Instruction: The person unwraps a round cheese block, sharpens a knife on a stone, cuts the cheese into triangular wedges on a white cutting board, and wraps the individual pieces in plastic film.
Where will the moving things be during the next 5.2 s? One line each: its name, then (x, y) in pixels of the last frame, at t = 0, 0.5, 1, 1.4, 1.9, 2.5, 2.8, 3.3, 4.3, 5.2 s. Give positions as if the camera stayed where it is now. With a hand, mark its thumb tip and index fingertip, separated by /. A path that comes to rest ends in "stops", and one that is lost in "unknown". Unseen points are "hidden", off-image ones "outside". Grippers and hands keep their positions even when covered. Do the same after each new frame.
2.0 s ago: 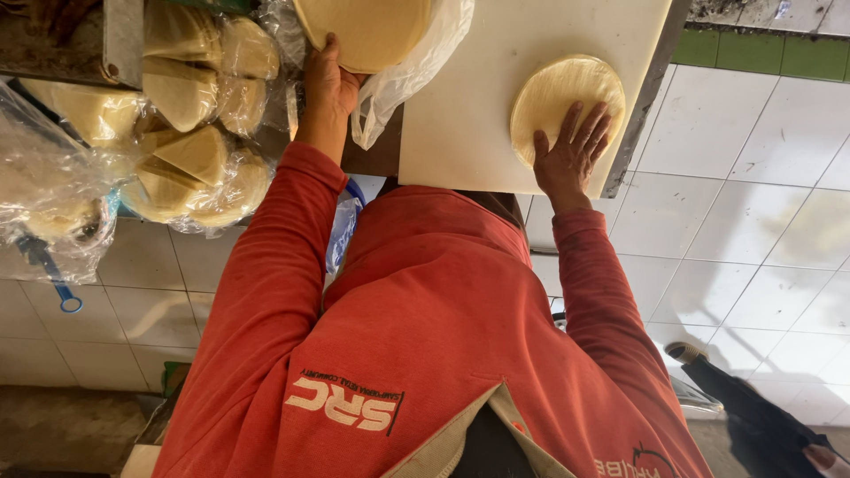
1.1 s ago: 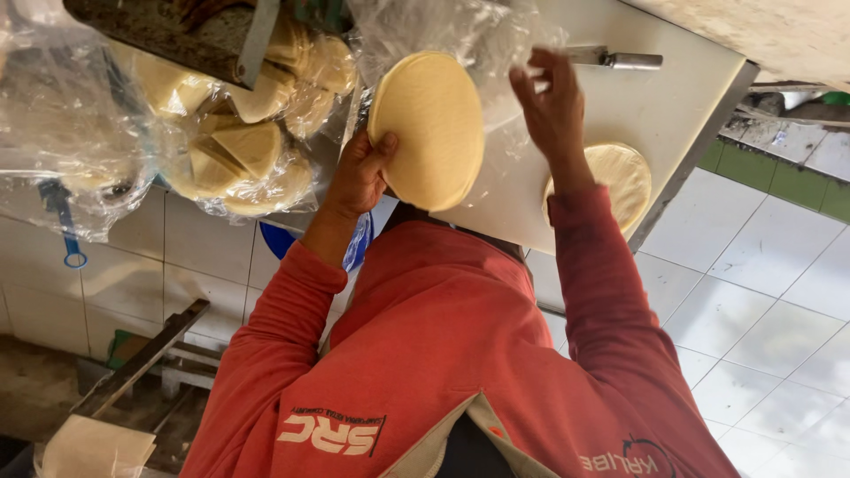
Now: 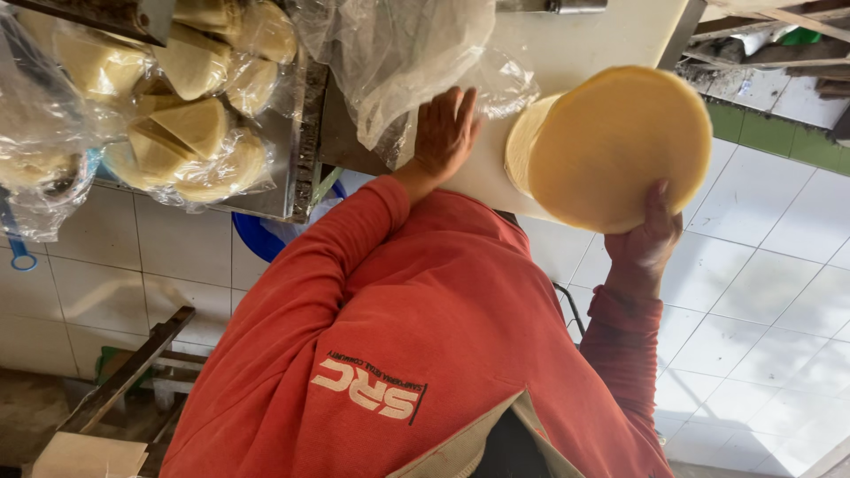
darker yellow round stack of sheets: (619, 149) (543, 173) (507, 158) (539, 91) (510, 92) (495, 80) (493, 81) (470, 46) (492, 44) (431, 5)
pale yellow round stack of sheets: (527, 146) (527, 146) (527, 146) (527, 146) (527, 146) (527, 146) (527, 146) (527, 146) (527, 146) (589, 138)
clear plastic film: (491, 82) (500, 71) (503, 78) (512, 52) (523, 76) (536, 90) (541, 101) (512, 63) (542, 89) (443, 4)
left hand: (480, 117)/(470, 86) (488, 73)/(481, 70) (490, 90)/(492, 72) (499, 103)/(504, 81) (514, 119)/(524, 94) (545, 149)/(561, 129) (559, 163)/(572, 145) (557, 133)/(562, 45) (589, 129)/(593, 118) (530, 153)/(530, 121)
right hand: (664, 180)/(655, 145) (590, 162)/(573, 156) (557, 128)/(535, 124) (581, 112)/(559, 94) (555, 104)/(531, 97) (530, 94)/(502, 108) (519, 85)/(493, 95) (493, 102)/(471, 77) (494, 100)/(500, 81) (602, 163)/(631, 157)

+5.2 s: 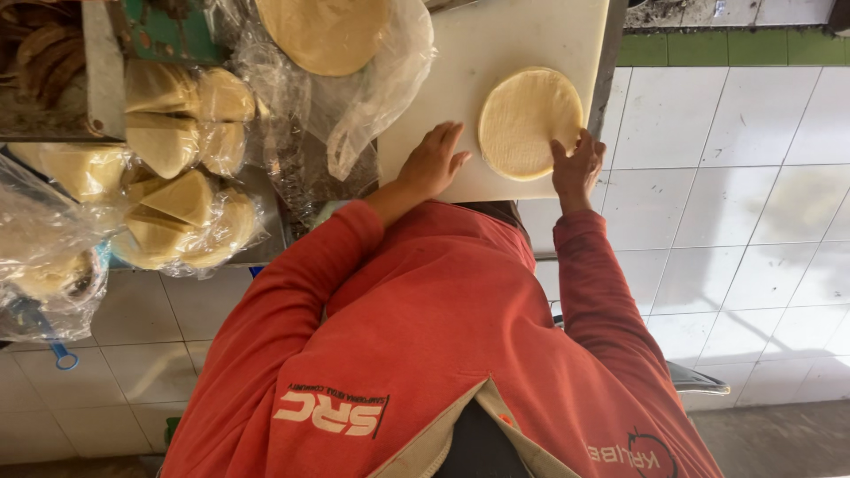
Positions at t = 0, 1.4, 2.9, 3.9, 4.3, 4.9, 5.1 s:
kitchen knife: hidden hidden (567, 123) (585, 93) (591, 74) (590, 91) (587, 95)
left hand: (467, 155)/(459, 125) (457, 207)/(452, 187) (522, 126)/(560, 75) (521, 125)/(567, 88) (518, 126)/(569, 89) stops
right hand: (554, 144)/(582, 130) (534, 40)/(517, 19) (536, 143)/(547, 146) (540, 144)/(550, 145) (535, 136)/(549, 137) (535, 143)/(547, 144) (540, 145)/(548, 145)

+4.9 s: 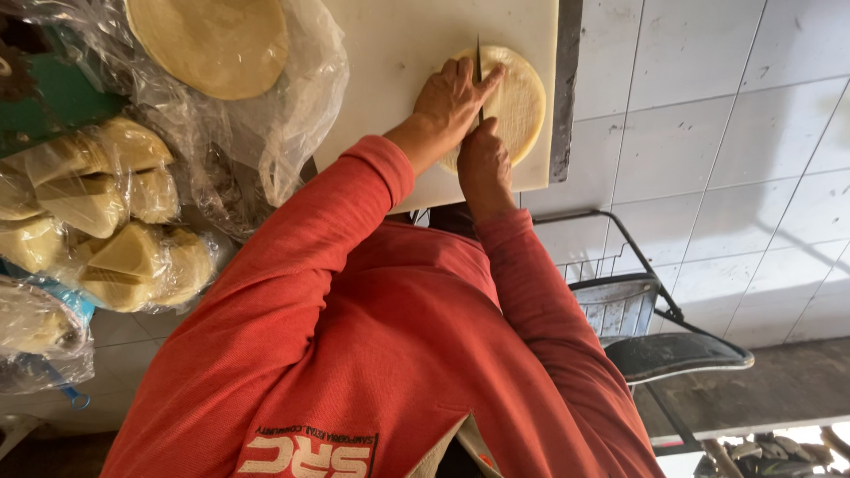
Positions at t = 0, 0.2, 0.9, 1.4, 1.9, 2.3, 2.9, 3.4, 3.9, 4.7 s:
kitchen knife: (479, 90) (480, 92) (478, 117) (479, 115) (494, 148) (477, 161) (485, 109) (495, 98) (485, 86) (483, 78)
left hand: (446, 120)/(502, 64) (445, 121)/(497, 64) (443, 107)/(495, 52) (447, 112)/(493, 40) (481, 117)/(489, 100) (473, 127)/(474, 122) (459, 91)/(465, 54) (453, 90)/(469, 35) (465, 90)/(466, 36) (448, 95)/(471, 37)
right hand: (469, 135)/(483, 133) (477, 135)/(487, 134) (477, 152)/(488, 148) (483, 155)/(492, 152) (490, 173)/(484, 186) (478, 189)/(474, 203) (483, 155)/(499, 118) (491, 136)/(506, 96) (476, 125)/(492, 112) (478, 119)/(488, 123)

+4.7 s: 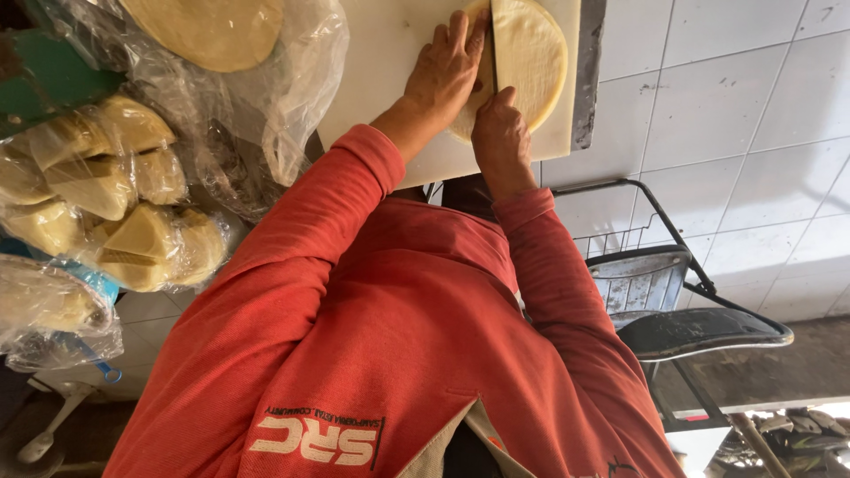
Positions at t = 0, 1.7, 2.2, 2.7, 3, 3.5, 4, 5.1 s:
kitchen knife: (494, 60) (476, 151) (473, 144) (466, 133) (418, 130) (466, 110) (538, 174) (608, 223)
sharpening stone with maroon sandpaper: hidden hidden hidden outside (253, 136) (403, 182) (468, 141) (618, 202)
right hand: (489, 104)/(501, 109) (475, 176)/(488, 182) (473, 176)/(489, 181) (475, 170)/(482, 157) (408, 188)/(418, 138) (421, 181)/(445, 139) (549, 207)/(541, 221) (602, 261)/(566, 265)

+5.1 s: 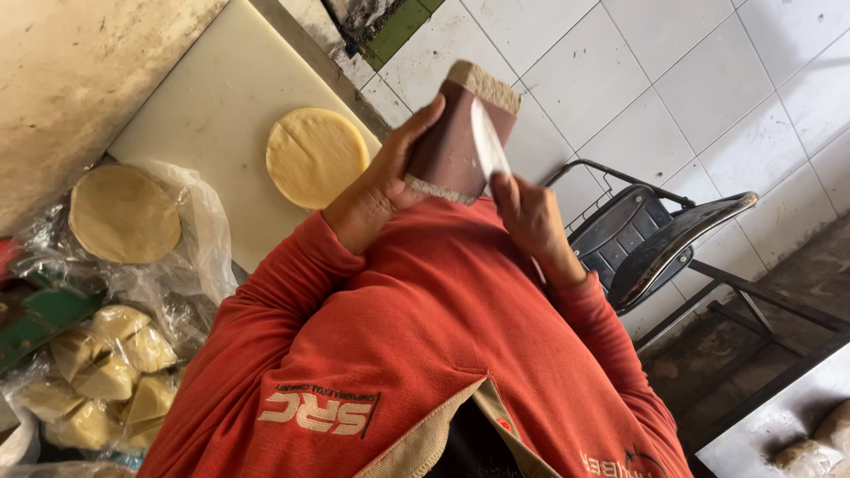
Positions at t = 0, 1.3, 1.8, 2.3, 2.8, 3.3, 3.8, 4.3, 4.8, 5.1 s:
kitchen knife: (490, 151) (466, 182) (481, 146) (477, 166) (500, 136) (482, 166) (475, 182) (448, 172) (461, 170) (459, 171)
sharpening stone with maroon sandpaper: (462, 133) (436, 123) (435, 131) (433, 116) (442, 144) (424, 117) (419, 128) (445, 140) (434, 134) (441, 139)
left hand: (429, 100)/(474, 108) (403, 80)/(456, 95) (403, 83)/(453, 93) (396, 80)/(447, 89) (412, 93)/(469, 110) (380, 70)/(445, 81) (371, 86)/(429, 89) (410, 92)/(461, 112) (397, 83)/(451, 93) (402, 87)/(455, 100)
right hand: (503, 179)/(498, 202) (479, 183)/(477, 201) (491, 182)/(486, 218) (486, 182)/(477, 212) (512, 168)/(500, 202) (493, 211)/(486, 184) (487, 221)/(479, 198) (474, 216)/(463, 184) (482, 219)/(472, 185) (484, 217)/(471, 186)

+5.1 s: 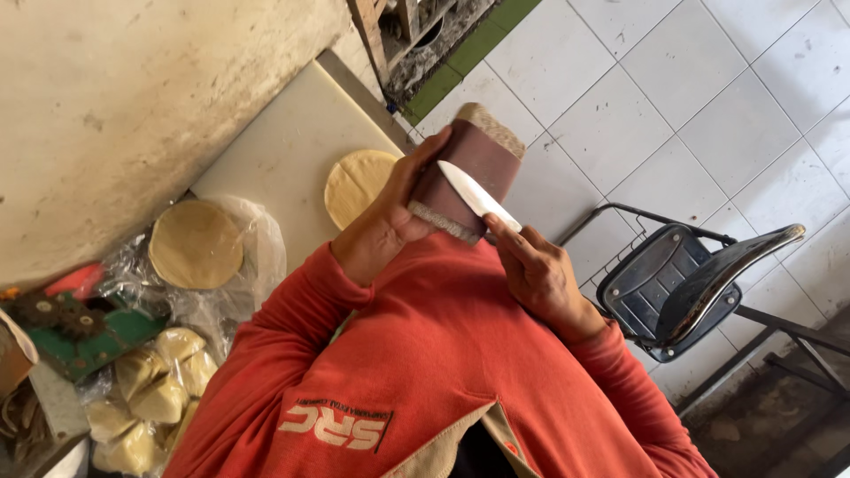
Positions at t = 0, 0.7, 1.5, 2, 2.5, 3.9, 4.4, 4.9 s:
kitchen knife: (483, 202) (472, 211) (475, 202) (495, 179) (483, 203) (423, 171) (411, 144) (384, 147)
sharpening stone with maroon sandpaper: (467, 173) (462, 183) (460, 153) (447, 160) (444, 160) hidden hidden hidden
left hand: (433, 128)/(480, 139) (433, 137)/(475, 141) (420, 115)/(472, 124) (411, 118)/(463, 119) (405, 115)/(453, 117) unknown
right hand: (507, 245)/(495, 215) (502, 246)/(486, 220) (500, 244)/(487, 217) (514, 218)/(496, 193) (512, 228)/(494, 202) (456, 208)/(441, 180) (432, 167)/(432, 158) (398, 166)/(397, 151)

